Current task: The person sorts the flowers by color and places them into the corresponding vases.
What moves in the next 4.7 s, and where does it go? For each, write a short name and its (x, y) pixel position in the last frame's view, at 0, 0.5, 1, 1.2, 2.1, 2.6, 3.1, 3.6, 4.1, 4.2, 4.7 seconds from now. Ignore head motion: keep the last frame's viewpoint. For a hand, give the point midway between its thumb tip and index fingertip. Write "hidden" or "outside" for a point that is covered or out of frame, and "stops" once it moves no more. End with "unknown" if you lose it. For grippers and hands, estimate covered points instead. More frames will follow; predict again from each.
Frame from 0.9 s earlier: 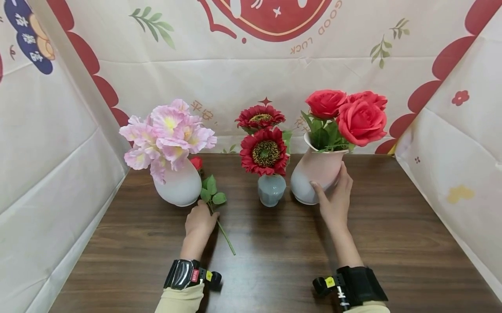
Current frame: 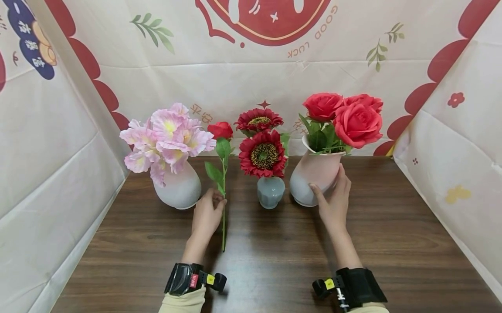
red rose with leafy stem: (223, 148) (218, 130) (211, 120) (214, 115) (296, 73) (298, 60) (306, 52) (349, 59) (347, 83) (326, 105) (341, 96)
left hand: (232, 198) (234, 186) (239, 182) (248, 181) (319, 167) (335, 139) (342, 129) (341, 127) (334, 132) (336, 130) unknown

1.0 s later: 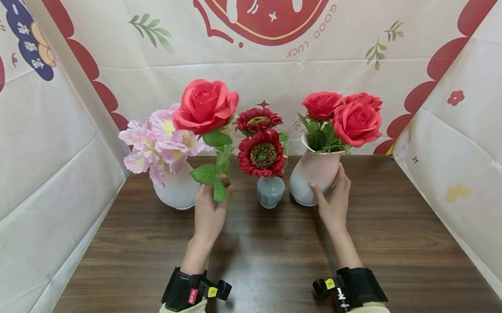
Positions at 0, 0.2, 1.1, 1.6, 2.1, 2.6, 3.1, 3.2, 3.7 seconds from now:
red rose with leafy stem: (210, 120) (212, 115) (294, 72) (297, 59) (305, 51) (348, 58) (346, 82) (325, 104) (341, 95)
left hand: (239, 182) (247, 181) (318, 166) (333, 138) (341, 128) (340, 127) (334, 131) (335, 129) unknown

